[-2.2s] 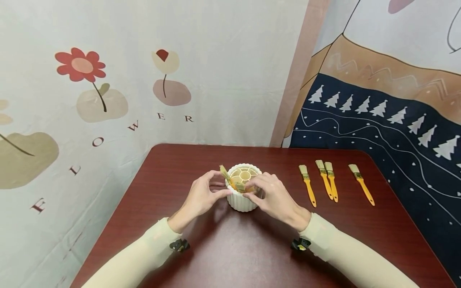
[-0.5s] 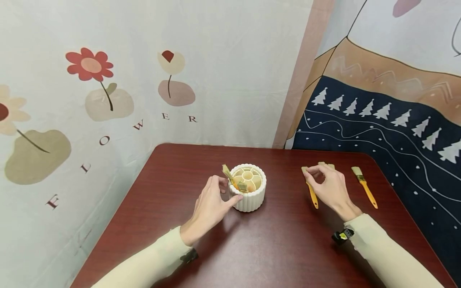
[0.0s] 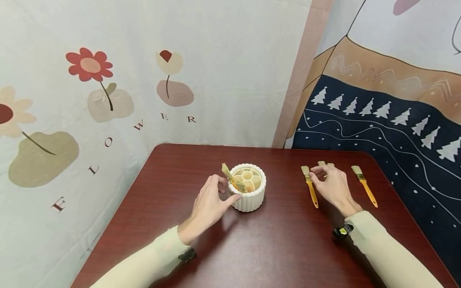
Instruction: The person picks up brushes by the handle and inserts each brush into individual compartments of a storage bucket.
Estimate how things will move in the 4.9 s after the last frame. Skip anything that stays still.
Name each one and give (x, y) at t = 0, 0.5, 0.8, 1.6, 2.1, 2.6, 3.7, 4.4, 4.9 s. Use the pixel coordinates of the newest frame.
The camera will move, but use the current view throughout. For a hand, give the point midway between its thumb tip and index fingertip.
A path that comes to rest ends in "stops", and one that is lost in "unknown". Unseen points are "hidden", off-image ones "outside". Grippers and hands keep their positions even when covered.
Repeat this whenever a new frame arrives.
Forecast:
yellow-handled brush: (241, 186) (238, 184) (236, 183) (235, 182) (234, 183) (234, 183) (233, 181) (232, 179) (231, 178)
yellow-handled brush: (229, 174) (229, 171) (229, 169) (231, 168) (231, 169) (231, 169) (232, 167) stops

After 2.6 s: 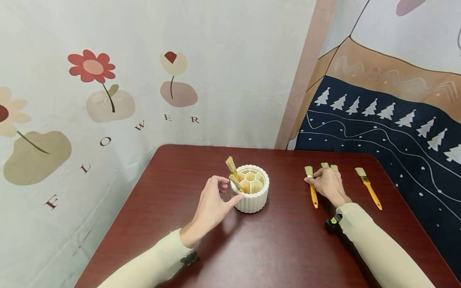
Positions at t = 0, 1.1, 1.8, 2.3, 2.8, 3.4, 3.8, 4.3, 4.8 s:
yellow-handled brush: (312, 186) (312, 185) (313, 185) (311, 184) (306, 181) (297, 178) (295, 178) (289, 176) (283, 173)
right hand: (305, 179) (304, 180) (306, 178) (304, 177) (299, 174) (292, 172) (289, 173) (284, 174) (277, 173)

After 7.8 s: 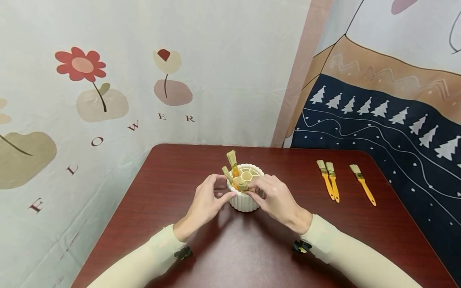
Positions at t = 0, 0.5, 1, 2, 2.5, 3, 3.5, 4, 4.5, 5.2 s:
yellow-handled brush: (243, 186) (244, 187) (244, 187) (237, 185) (237, 184) (237, 184) (237, 184) (237, 184) (235, 184) (233, 182)
yellow-handled brush: (233, 163) (233, 163) (233, 163) (239, 161) (239, 161) (239, 161) (239, 161) (239, 161) (242, 160) (244, 160)
right hand: (241, 192) (242, 194) (251, 190) (291, 174) (303, 171) (313, 167) (320, 166) (324, 167) (330, 169) (329, 174)

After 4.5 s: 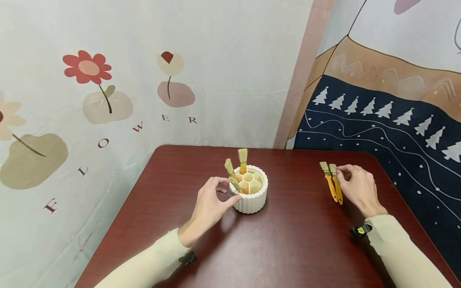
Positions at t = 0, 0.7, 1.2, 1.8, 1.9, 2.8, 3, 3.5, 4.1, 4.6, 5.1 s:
yellow-handled brush: (236, 184) (234, 182) (232, 180) (232, 179) (232, 179) (231, 179) stops
yellow-handled brush: (336, 183) (336, 183) (336, 183) (336, 182) (336, 181) (335, 181) (335, 180) (336, 178) (333, 178) (327, 178) (319, 176)
yellow-handled brush: (243, 161) (245, 161) (248, 160) (250, 160) (250, 159) (250, 160) (250, 160) (250, 160) (250, 160) (253, 160) (254, 160)
right hand: (333, 171) (333, 176) (332, 176) (329, 175) (329, 175) (329, 175) (330, 173) (331, 170) (327, 169) (321, 169) (314, 168)

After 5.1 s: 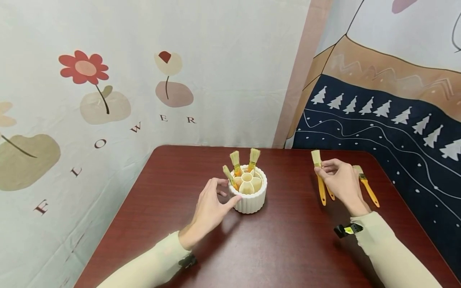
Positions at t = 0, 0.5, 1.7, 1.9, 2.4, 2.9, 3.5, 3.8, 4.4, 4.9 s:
yellow-handled brush: (319, 176) (315, 175) (305, 173) (303, 172) (299, 172) (295, 172) (289, 173) (285, 172) (279, 170) (274, 169)
right hand: (313, 167) (309, 167) (300, 168) (299, 168) (294, 168) (290, 170) (285, 173) (281, 172) (275, 170) (271, 170)

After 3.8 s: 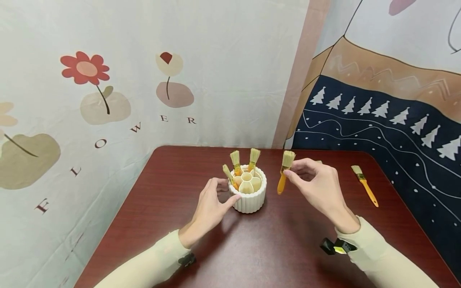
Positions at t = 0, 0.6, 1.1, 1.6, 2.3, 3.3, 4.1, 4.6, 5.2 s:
yellow-handled brush: (285, 171) (279, 169) (274, 168) (265, 169) (260, 170) (253, 177) (249, 182) (246, 184) (244, 187)
right hand: (280, 171) (275, 169) (270, 169) (262, 171) (256, 171) (250, 179) (244, 186) (242, 190) (239, 192)

